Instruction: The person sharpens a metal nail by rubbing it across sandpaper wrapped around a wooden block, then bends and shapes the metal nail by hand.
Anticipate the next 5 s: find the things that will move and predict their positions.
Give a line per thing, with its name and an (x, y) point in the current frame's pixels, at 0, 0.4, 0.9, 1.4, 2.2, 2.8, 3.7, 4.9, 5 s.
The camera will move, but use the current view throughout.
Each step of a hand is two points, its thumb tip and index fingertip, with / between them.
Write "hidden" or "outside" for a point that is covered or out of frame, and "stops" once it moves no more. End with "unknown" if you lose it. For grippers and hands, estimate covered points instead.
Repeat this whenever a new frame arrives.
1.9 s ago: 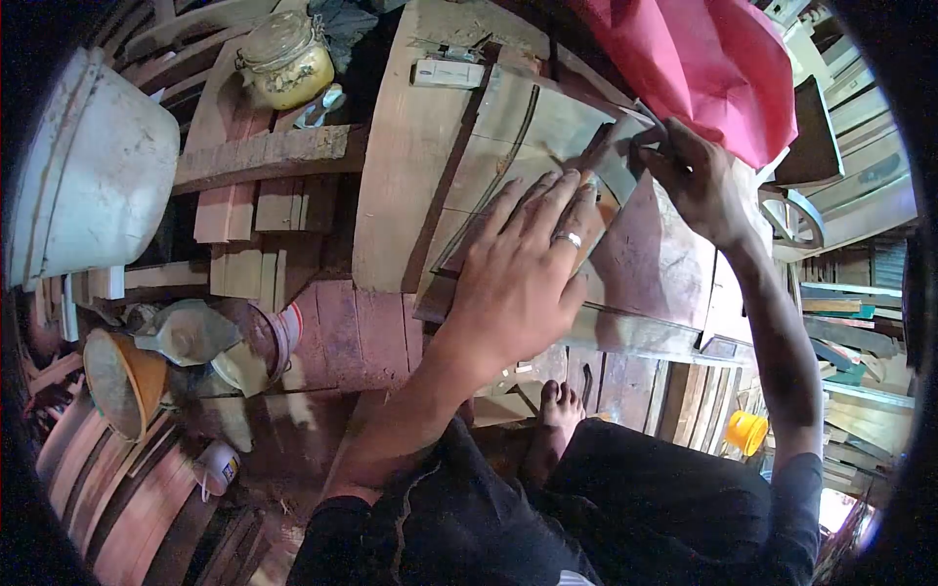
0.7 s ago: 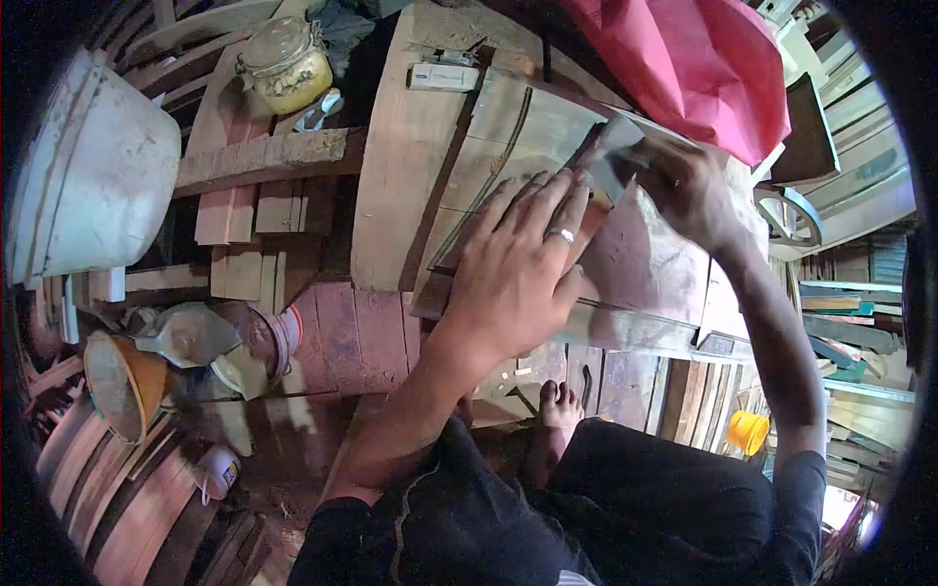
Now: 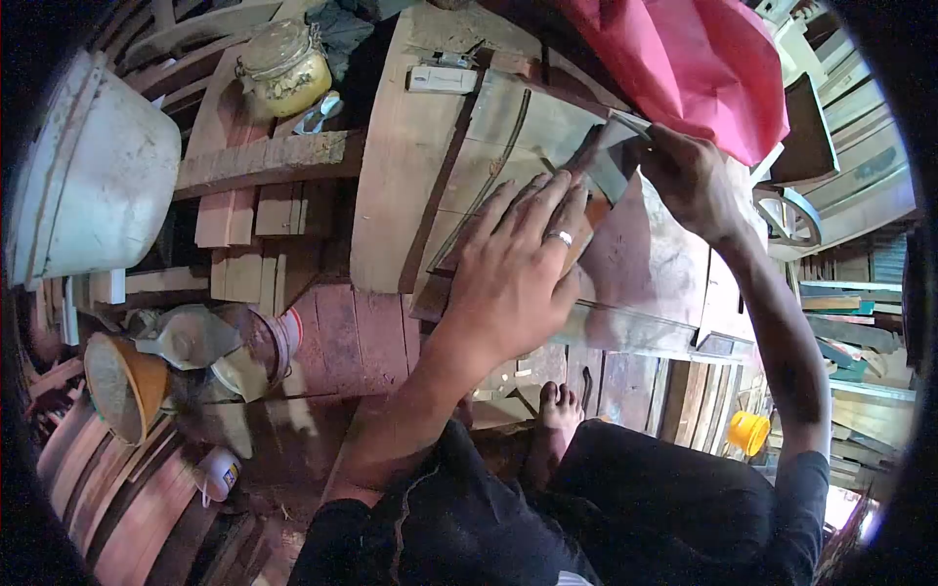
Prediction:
thin metal nail: (632, 126) (604, 175) (633, 133) (613, 180) (631, 169) (625, 179) (616, 198) (614, 187) (619, 184)
right hand: (641, 163)/(638, 158) (630, 193)/(629, 186) (639, 162)/(645, 160) (633, 189)/(632, 184) (649, 178)/(642, 163) (637, 195)/(633, 176) (634, 208)/(626, 190) (628, 193)/(623, 185) (632, 184)/(630, 178)

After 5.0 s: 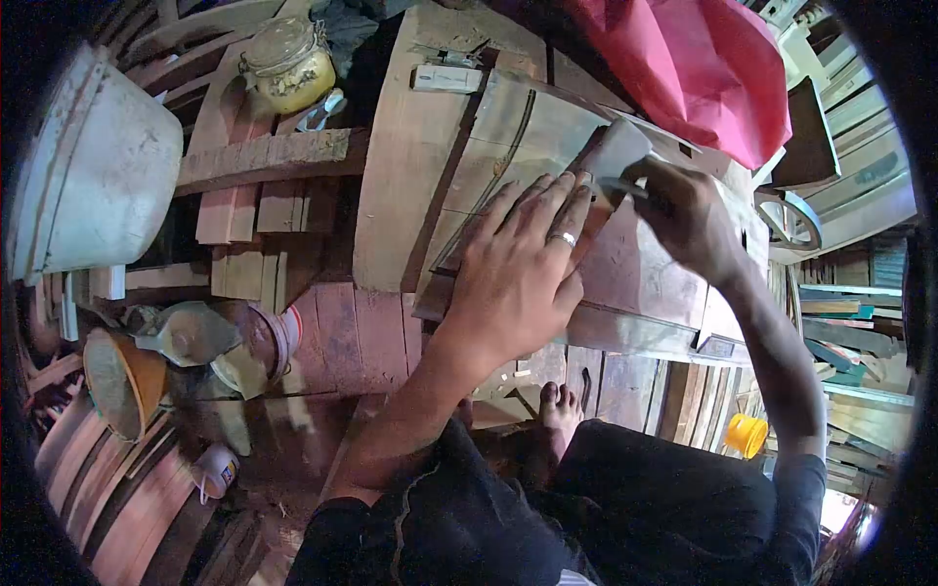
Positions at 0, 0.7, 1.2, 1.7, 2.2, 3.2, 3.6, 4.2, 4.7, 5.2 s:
thin metal nail: (623, 186) (630, 160) (620, 169) (626, 160) (611, 187) (614, 181) (626, 162) (625, 166) (619, 145) (616, 166)
right hand: (636, 186)/(634, 180) (649, 179)/(640, 163) (633, 179)/(626, 165) (638, 171)/(633, 155) (630, 194)/(624, 179) (637, 189)/(631, 171) (642, 176)/(636, 161) (632, 179)/(632, 176) (626, 172)/(632, 173) (645, 173)/(635, 157)

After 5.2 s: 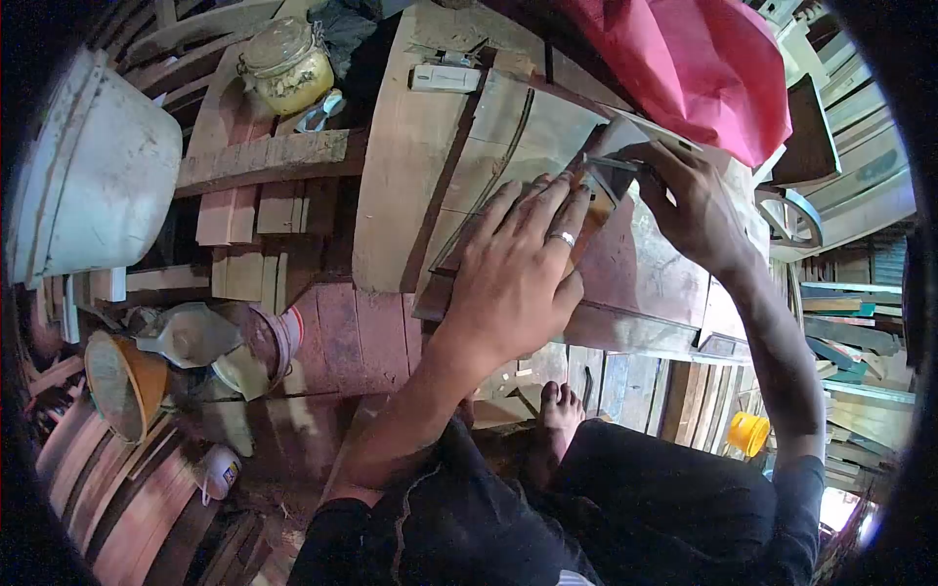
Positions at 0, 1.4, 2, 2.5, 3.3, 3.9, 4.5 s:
thin metal nail: (616, 164) (618, 174) (629, 126) (627, 171) (632, 145) (630, 160) (617, 192)
right hand: (644, 171)/(634, 155) (637, 203)/(642, 190) (643, 165)/(648, 166) (641, 190)/(644, 180) (646, 175)/(650, 155) (642, 180)/(642, 162) (628, 197)/(629, 178)

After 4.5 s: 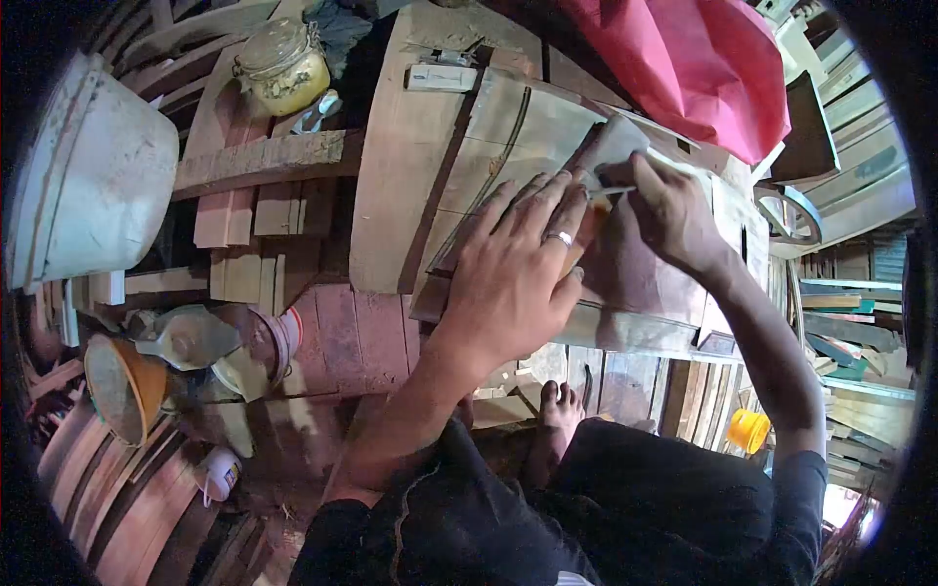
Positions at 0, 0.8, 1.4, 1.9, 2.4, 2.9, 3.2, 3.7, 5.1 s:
thin metal nail: (616, 190) (635, 147) (632, 185) (634, 172) (621, 198) (631, 156) (634, 152) (606, 207) (615, 199)
right hand: (626, 195)/(627, 177) (650, 173)/(638, 151) (635, 192)/(627, 170) (647, 178)/(630, 161) (635, 198)/(628, 183) (634, 184)/(634, 162) (641, 171)/(639, 153) (631, 206)/(617, 188) (631, 200)/(618, 180)

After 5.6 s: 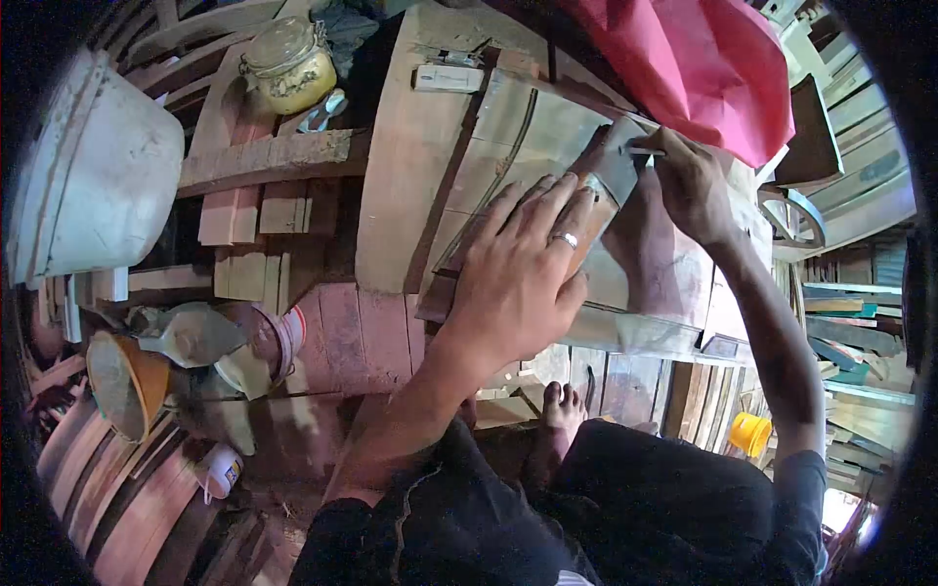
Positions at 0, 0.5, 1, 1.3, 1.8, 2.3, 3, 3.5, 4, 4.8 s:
thin metal nail: (646, 151) (611, 219) (648, 147) (645, 167) (635, 169) (630, 215) (627, 213) (650, 139) (629, 179) (621, 209)
right hand: (654, 167)/(639, 143) (633, 212)/(614, 187) (652, 168)/(643, 149) (647, 177)/(639, 159) (648, 188)/(632, 170) (647, 197)/(634, 181) (639, 205)/(627, 190) (660, 159)/(647, 138) (637, 194)/(628, 174) (641, 206)/(621, 188)

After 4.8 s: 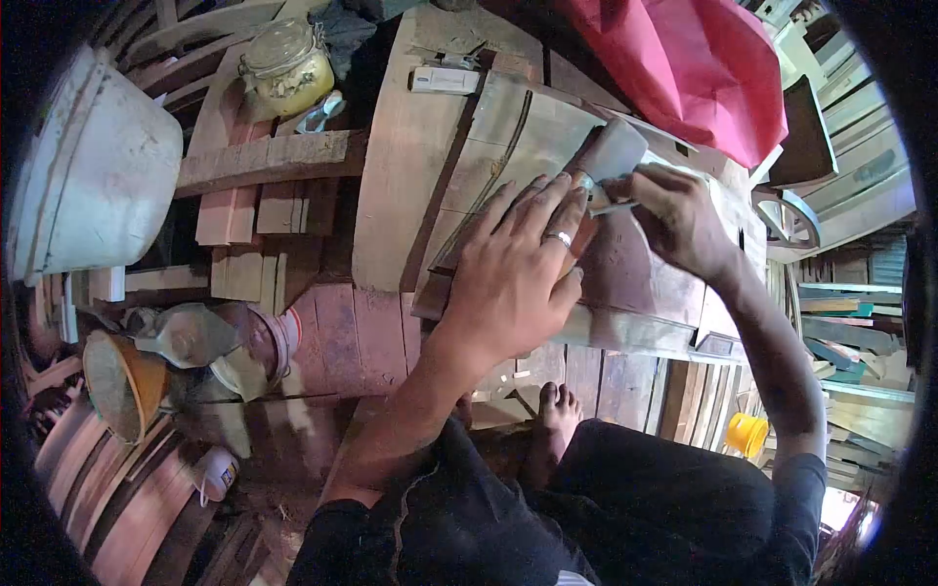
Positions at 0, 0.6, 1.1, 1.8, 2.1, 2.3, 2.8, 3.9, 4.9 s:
thin metal nail: (614, 208) (621, 193) (644, 155) (643, 170) (628, 200) (642, 155) (618, 229) (618, 217) (629, 160)
right hand: (634, 205)/(614, 187) (633, 200)/(622, 184) (648, 168)/(642, 146) (649, 178)/(636, 160) (637, 198)/(624, 176) (650, 177)/(640, 159) (630, 221)/(617, 200) (636, 209)/(618, 194) (642, 176)/(636, 165)

